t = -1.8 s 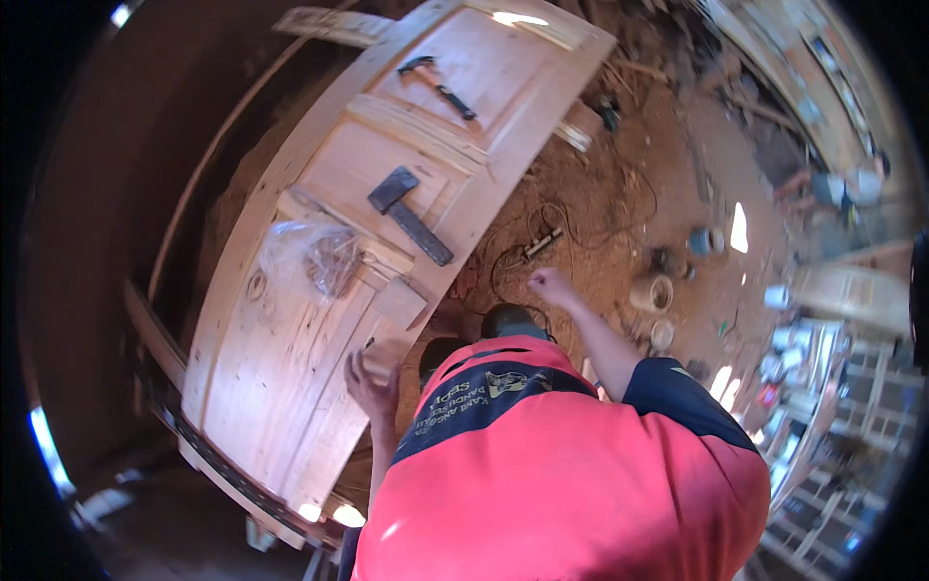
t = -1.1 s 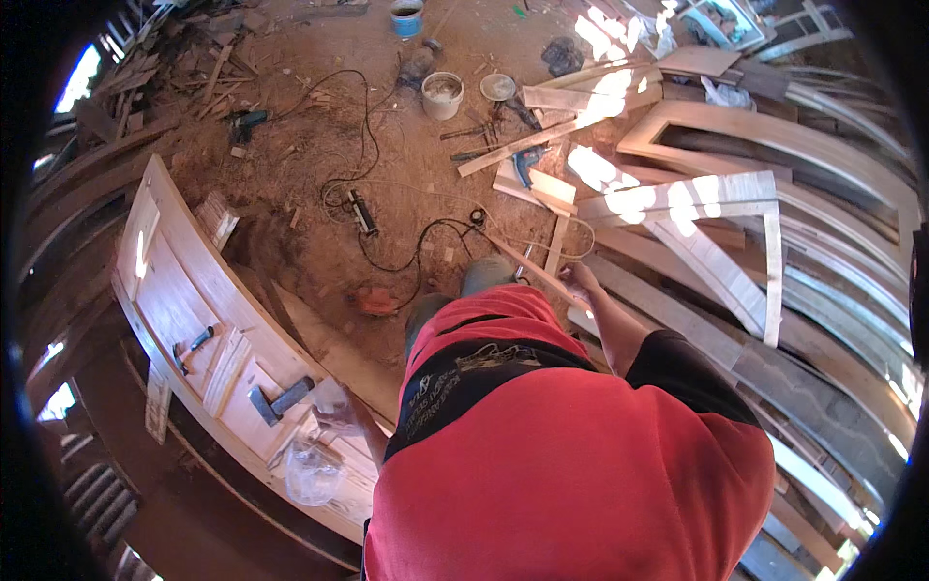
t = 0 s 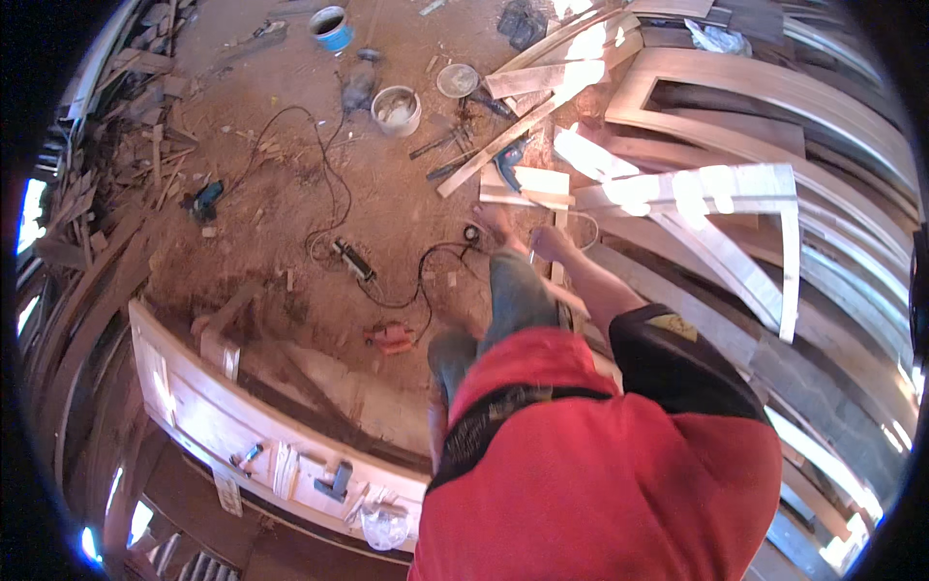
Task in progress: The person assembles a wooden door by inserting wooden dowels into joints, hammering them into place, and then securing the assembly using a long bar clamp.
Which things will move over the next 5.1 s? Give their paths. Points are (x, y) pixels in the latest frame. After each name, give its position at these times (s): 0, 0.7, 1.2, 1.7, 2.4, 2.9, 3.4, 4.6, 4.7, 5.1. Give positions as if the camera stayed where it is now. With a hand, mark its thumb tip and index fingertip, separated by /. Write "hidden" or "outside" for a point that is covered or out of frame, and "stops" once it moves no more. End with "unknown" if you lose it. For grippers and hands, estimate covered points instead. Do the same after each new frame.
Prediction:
blue corded electric drill: (509, 160) (517, 161) (545, 182) (520, 218) (487, 529) (511, 558) (530, 573) (603, 571) stops
left hand: (439, 396)/(428, 393) (517, 405)/(516, 407) (511, 380)/(512, 386) (516, 399)/(521, 398) (522, 568)/(494, 564) (519, 576)/(516, 571) outside/(539, 580) (609, 569)/(599, 562) stops
right hand: (534, 242)/(536, 241) (513, 193)/(526, 182) (558, 206)/(558, 195) (542, 236)/(555, 233) (521, 511)/(491, 514) (514, 563)/(507, 559) (529, 576)/(521, 568) (601, 573)/(596, 572) stops

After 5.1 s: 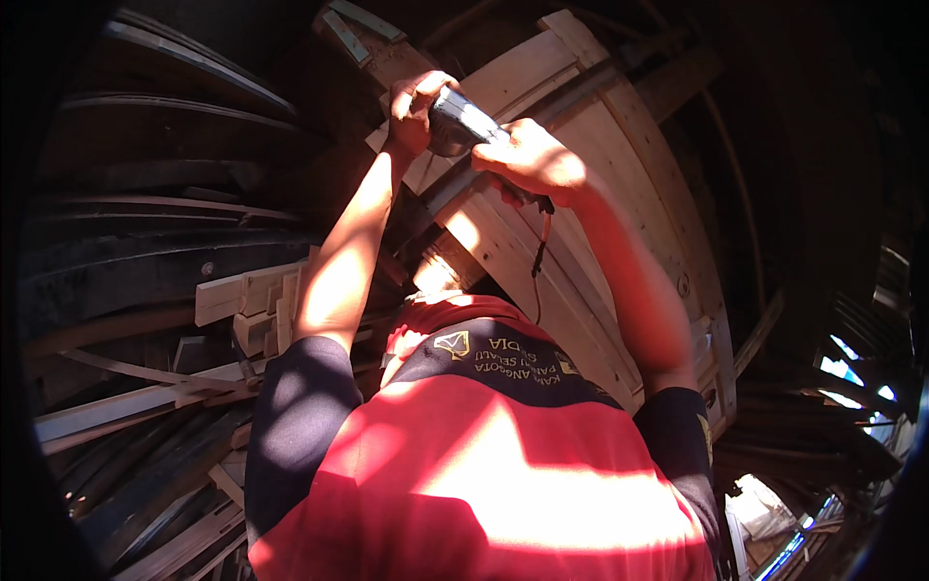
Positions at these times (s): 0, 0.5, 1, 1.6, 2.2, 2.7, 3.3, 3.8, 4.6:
blue corded electric drill: (464, 125) (461, 131) (454, 134) (446, 134) (436, 103) (429, 105) (422, 108) (428, 111) (597, 27)
left hand: (433, 79)/(453, 93) (429, 92)/(454, 102) (423, 100)/(449, 106) (421, 97)/(440, 111) (396, 54)/(420, 73) (391, 66)/(398, 61) (383, 75)/(400, 80) (392, 79)/(415, 88) (448, 6)/(461, 18)
right hand: (477, 159)/(490, 173) (472, 163)/(495, 180) (470, 164)/(490, 175) (466, 162)/(482, 183) (452, 135)/(465, 151) (449, 132)/(467, 150) (443, 130)/(471, 155) (442, 132)/(468, 156) (624, 58)/(612, 76)

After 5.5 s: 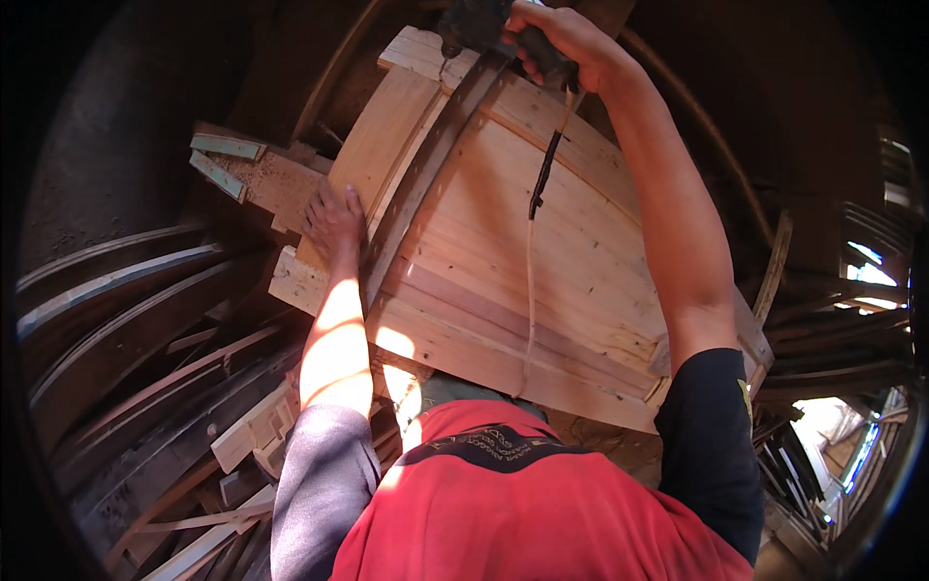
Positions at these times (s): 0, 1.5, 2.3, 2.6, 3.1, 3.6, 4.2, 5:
blue corded electric drill: (486, 29) (468, 26) (465, 30) (461, 37) (457, 10) (444, 15) (440, 15) (436, 14)
right hand: (512, 18)/(512, 37) (483, 26)/(492, 40) (476, 39)/(490, 55) (471, 48)/(481, 64) outside/(487, 16) (463, 0)/(469, 19) outside/(465, 15) (446, 22)/(462, 35)

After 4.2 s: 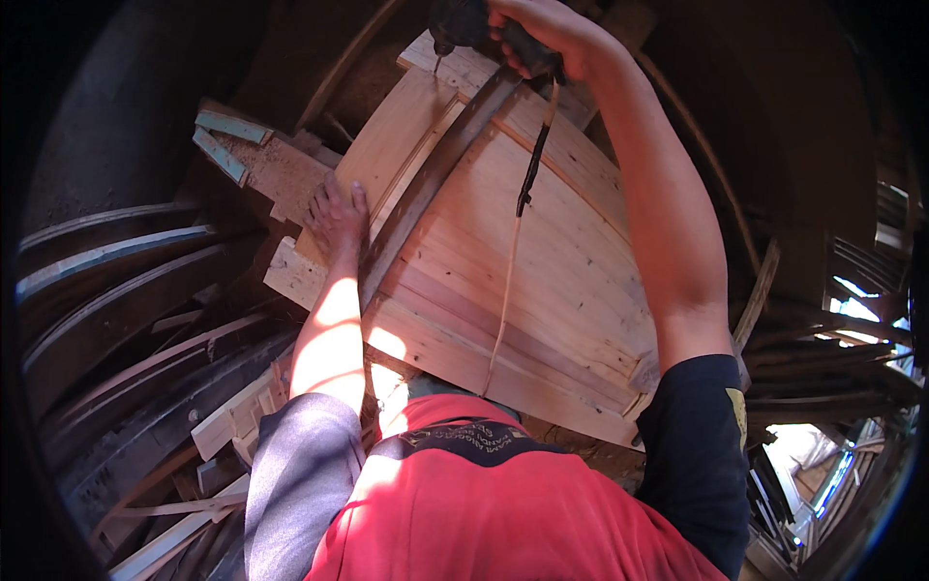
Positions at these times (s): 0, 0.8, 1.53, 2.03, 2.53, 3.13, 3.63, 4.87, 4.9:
blue corded electric drill: (473, 25) (467, 23) (465, 28) (765, 283) (616, 504) (589, 526) (651, 527) (439, 469) (439, 469)
left hand: (355, 185)/(328, 174) (353, 185)/(327, 174) (354, 187)/(326, 178) (364, 174)/(341, 170) (444, 219)/(455, 232) (621, 518)/(614, 515) (655, 528)/(648, 527) (563, 424)/(553, 406) (562, 427)/(552, 410)
right hand: (491, 10)/(497, 28) (476, 32)/(489, 47) (474, 37)/(482, 55) (746, 362)/(736, 334) (580, 533)/(604, 510) (581, 571)/(602, 547) (544, 569)/(533, 564) (448, 548)/(447, 548) (444, 549)/(443, 550)

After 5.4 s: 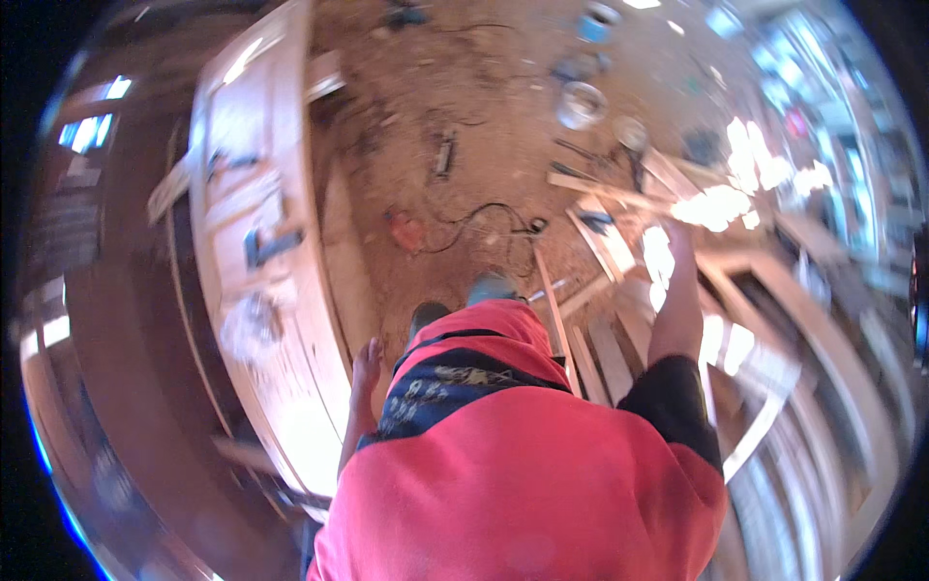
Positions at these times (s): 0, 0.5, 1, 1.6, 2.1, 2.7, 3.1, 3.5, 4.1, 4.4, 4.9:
left hand: (372, 339)/(377, 344) (389, 372)/(390, 379) (368, 342)/(367, 347) (236, 353)/(243, 355) (240, 321)/(247, 315) (255, 348)/(244, 340) (271, 322)/(268, 315) (275, 322)/(275, 321) (251, 345)/(249, 341) (226, 352)/(230, 344) (224, 360)/(224, 347)
right hand: (655, 229)/(658, 225) (619, 255)/(614, 258) (531, 271)/(527, 271) (514, 220)/(512, 222) (256, 314)/(251, 302) (246, 327)/(234, 317) (251, 327)/(235, 314) (265, 317)/(250, 310) (243, 310)/(233, 306) stops

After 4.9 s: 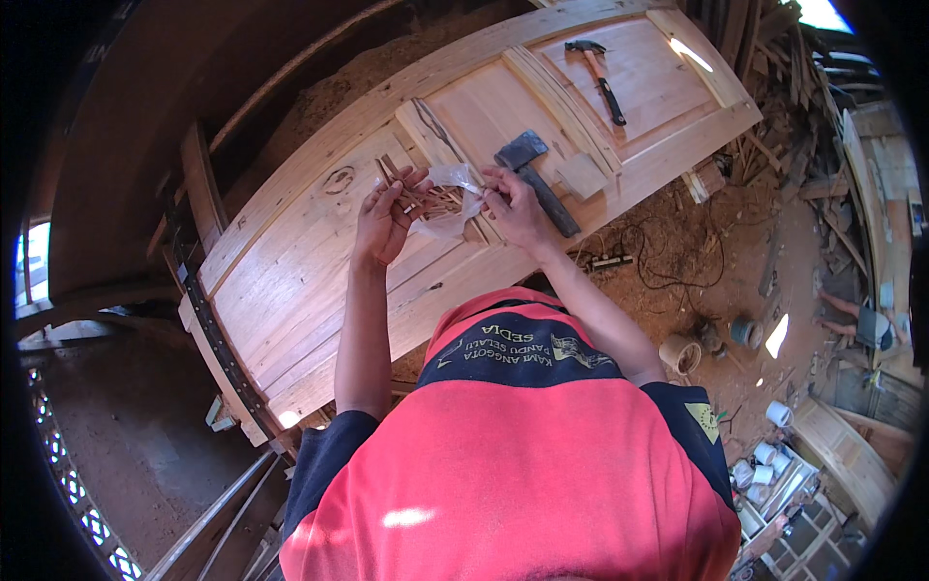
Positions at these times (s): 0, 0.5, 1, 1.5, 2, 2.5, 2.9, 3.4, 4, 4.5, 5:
clear plastic bag of dowels: (443, 200) (435, 197) (425, 194) stops
bunch of wooden dowels: (392, 177) (427, 201) (471, 237) (462, 225) (458, 228) (452, 228) (437, 249) (450, 240) (430, 303) (441, 364) (344, 405)
claw hammer with orange and black handle: (598, 78) (598, 78) (598, 78) (598, 78) (598, 78) (598, 78) (598, 78) (598, 78) (600, 80) (592, 73) (463, 139)
left hand: (395, 182)/(410, 170) (426, 201)/(444, 195) (463, 218)/(481, 207) (417, 196)/(469, 191) (401, 199)/(462, 188) (399, 201)/(458, 186) (418, 230)/(441, 212) (435, 230)/(460, 228) (417, 284)/(423, 280) (426, 347)/(431, 345) (335, 409)/(335, 407)
right hand: (487, 192)/(482, 174) (469, 192)/(474, 166) (492, 162)/(484, 158) (475, 222)/(481, 217) (469, 230)/(482, 223) (467, 243)/(479, 236) (443, 212)/(457, 199) (453, 242)/(453, 228) (611, 125)/(621, 119) (597, 82)/(602, 89) (487, 187)/(490, 181)

